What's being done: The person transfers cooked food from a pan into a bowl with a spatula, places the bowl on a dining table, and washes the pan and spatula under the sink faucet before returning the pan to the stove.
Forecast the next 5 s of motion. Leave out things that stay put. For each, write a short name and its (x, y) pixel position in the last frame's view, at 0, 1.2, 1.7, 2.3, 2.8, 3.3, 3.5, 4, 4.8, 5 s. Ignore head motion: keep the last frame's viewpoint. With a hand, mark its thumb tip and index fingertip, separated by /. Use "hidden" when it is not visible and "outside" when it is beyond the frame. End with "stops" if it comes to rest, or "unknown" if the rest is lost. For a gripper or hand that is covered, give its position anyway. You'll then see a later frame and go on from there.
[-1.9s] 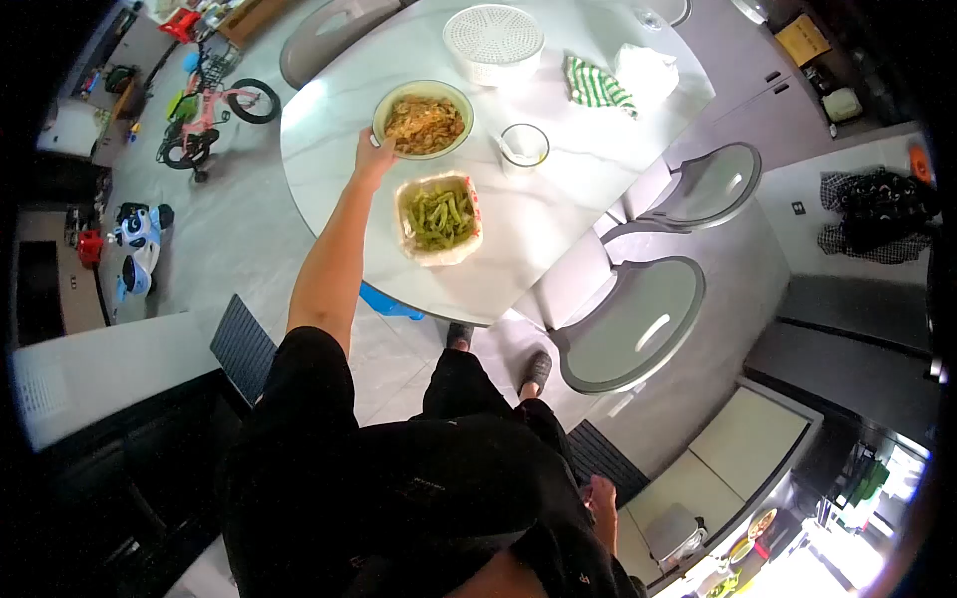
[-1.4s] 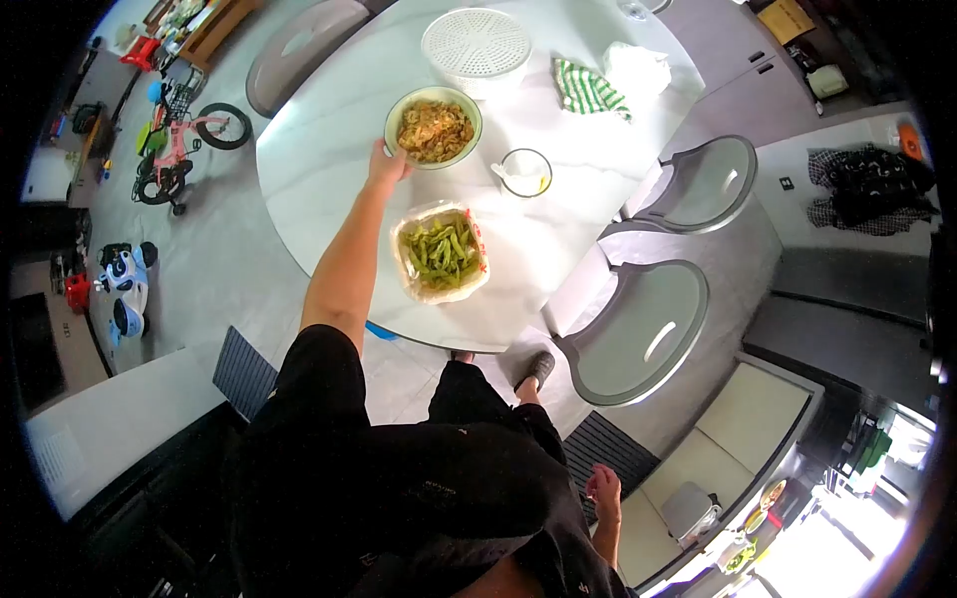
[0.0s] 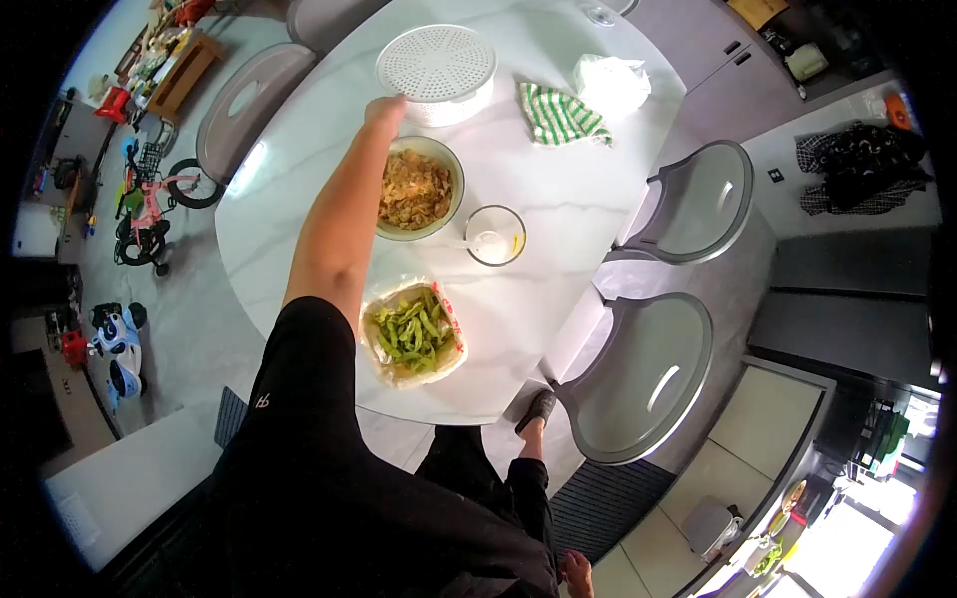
white perforated food cover: (437, 70) (306, 134) (306, 134) hidden hidden hidden hidden hidden hidden hidden
left hand: (405, 92)/(398, 107) (283, 177)/(284, 182) (590, 502)/(590, 511) (663, 594)/outside outside outside outside outside outside outside
right hand: (568, 553)/(564, 551) (587, 523)/(583, 522) (582, 533)/(577, 529) (576, 561)/(575, 554) (570, 586)/(570, 581) outside outside outside outside outside

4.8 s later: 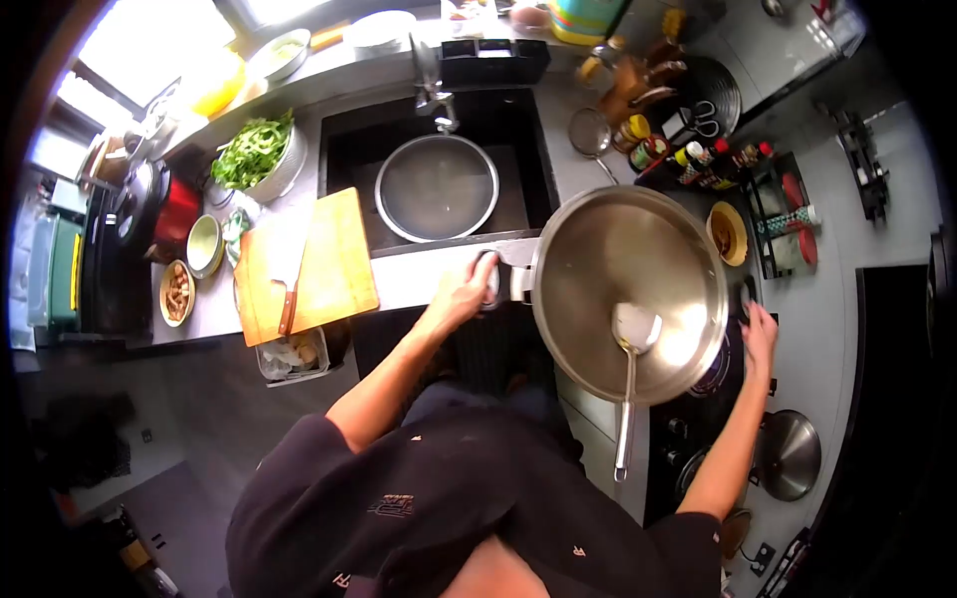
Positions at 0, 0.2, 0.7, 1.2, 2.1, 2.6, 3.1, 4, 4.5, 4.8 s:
steel wok with two black handles: (630, 293) (538, 264) (463, 207) (456, 179) stops
metal spatula: (631, 371) (631, 371) (631, 371) (631, 371) (631, 371) (418, 192) (436, 206) (436, 206) (429, 193) (436, 188)
left hand: (496, 258)/(494, 271) (395, 283)/(403, 297) (365, 276)/(380, 290) (386, 251)/(399, 263) (381, 245)/(394, 255) stops
right hand: (752, 304)/(745, 302) (673, 223)/(668, 227) (545, 128)/(547, 134) (513, 109)/(517, 108) (480, 104)/(476, 101) (388, 244)/(385, 226) (470, 181)/(472, 180) (437, 96)/(449, 95) (400, 231)/(391, 204) (405, 234)/(405, 223)

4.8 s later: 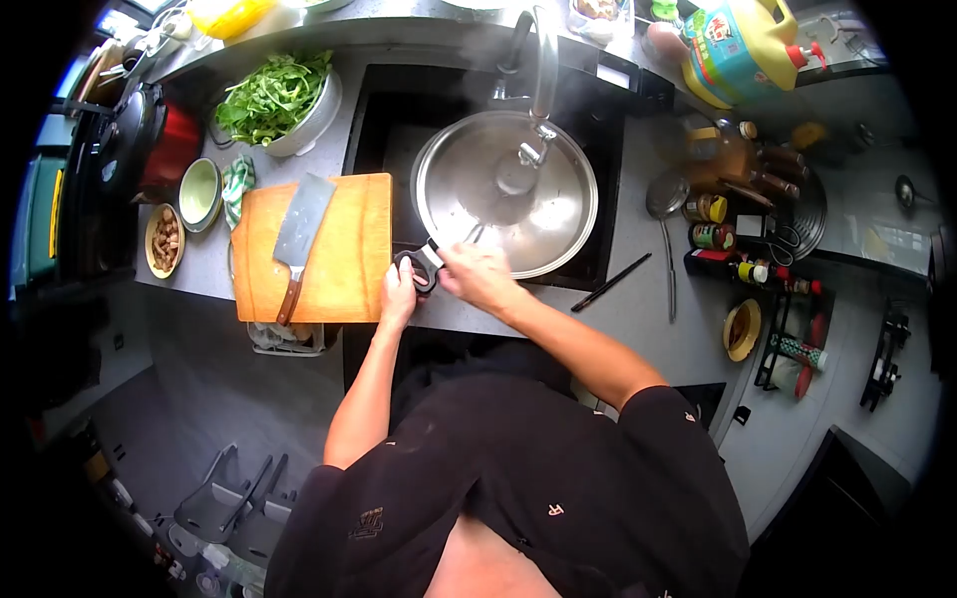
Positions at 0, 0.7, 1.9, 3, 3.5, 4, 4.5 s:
metal spatula: (489, 212) (479, 220) (542, 228) (550, 239) (600, 214) (638, 203) (617, 212)
right hand: (443, 271)/(446, 258) (500, 271)/(523, 258) (569, 252)/(578, 249) (573, 265)/(585, 267) (611, 280)/(619, 277) (651, 253)/(659, 252) (646, 254)/(651, 254)

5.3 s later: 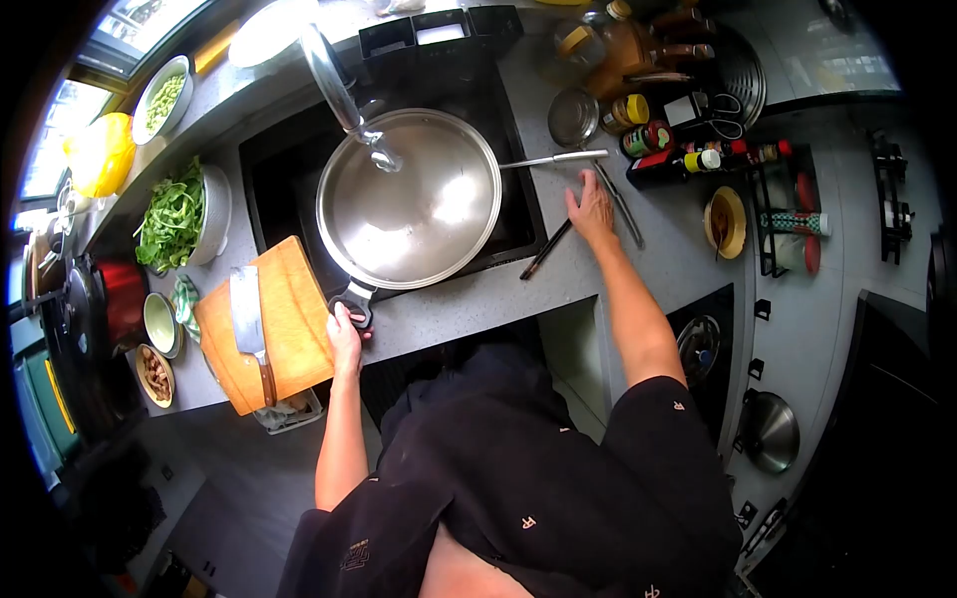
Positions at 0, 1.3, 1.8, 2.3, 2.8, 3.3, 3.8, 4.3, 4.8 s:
steel wok with two black handles: (408, 199) (408, 198) (403, 199) (387, 196) (389, 190) (391, 187) (394, 191) (402, 194) (400, 207)
metal spatula: (541, 160) hidden hidden hidden hidden (615, 217) (609, 200) (570, 266) (570, 266)
left hand: (338, 302)/(350, 311) (337, 303)/(351, 314) (327, 303)/(342, 312) (290, 283)/(305, 290) (289, 275)/(303, 285) (295, 272)/(309, 281) (303, 276)/(315, 286) (314, 286)/(328, 297) (308, 308)/(323, 315)
right hand: (570, 193)/(581, 173) (490, 100)/(484, 81) (479, 147)/(471, 141) (467, 152)/(466, 144) (498, 175)/(504, 174) (626, 278)/(634, 270) (604, 254)/(614, 245) (494, 97)/(501, 92) (473, 99)/(475, 102)

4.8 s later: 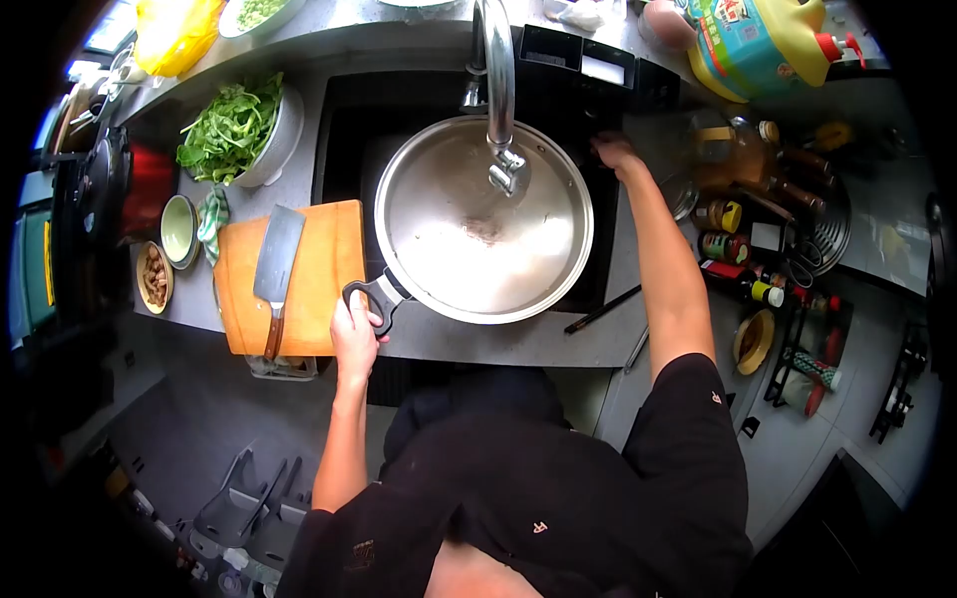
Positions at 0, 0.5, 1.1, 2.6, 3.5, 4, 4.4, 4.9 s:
steel wok with two black handles: (483, 220) (469, 243) (516, 267) (458, 250) (501, 278) (544, 266) (535, 253) (494, 235)
left hand: (356, 292)/(367, 302) (340, 317)/(350, 324) (369, 292)/(378, 303) (314, 326)/(325, 330) (343, 318)/(359, 325) (393, 318)/(403, 320) (406, 314)/(409, 323) (367, 312)/(374, 313)
right hand: (588, 137)/(587, 138) (596, 162)/(595, 156) (689, 201)/(687, 196) (603, 177)/(603, 169) (657, 202)/(652, 202) (677, 145)/(676, 146) (659, 99)/(670, 116) (623, 153)/(620, 154)

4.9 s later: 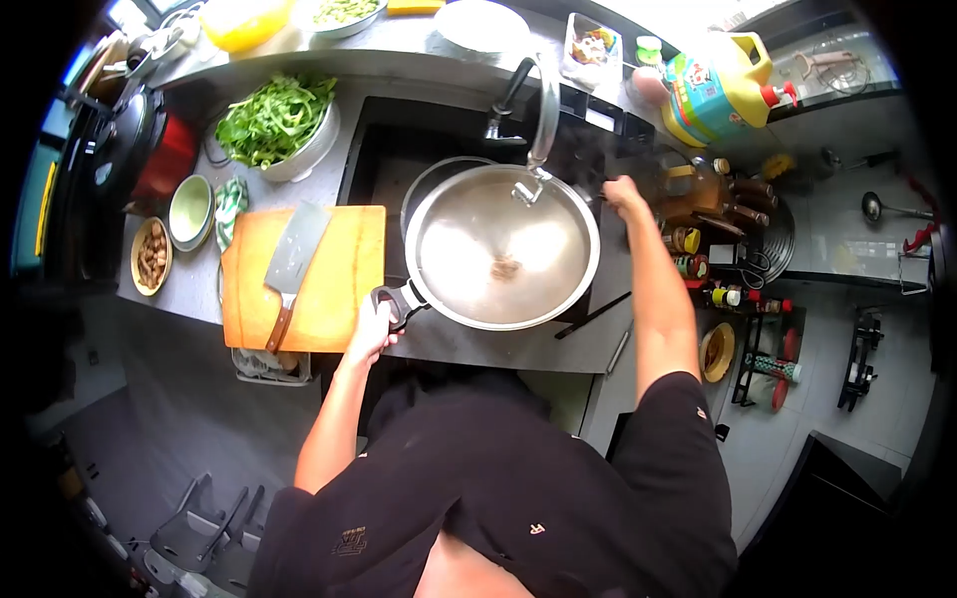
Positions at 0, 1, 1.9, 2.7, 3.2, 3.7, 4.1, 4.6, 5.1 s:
steel wool scrubber: hidden hidden hidden hidden hidden (650, 128) (538, 220) (490, 238) (499, 235)
left hand: (388, 303)/(393, 306) (404, 304)/(401, 300) (407, 308)/(404, 304) (408, 309)/(405, 304) (407, 308)/(405, 304) (408, 308)/(406, 304) (409, 303)/(408, 302) stops
right hand: (605, 188)/(601, 190) (548, 153)/(536, 123) (590, 205)/(580, 196) (649, 140)/(642, 130) (647, 146)/(642, 151) (673, 148)/(661, 139) (555, 239)/(541, 227) (487, 245)/(489, 229) (503, 235)/(504, 225)

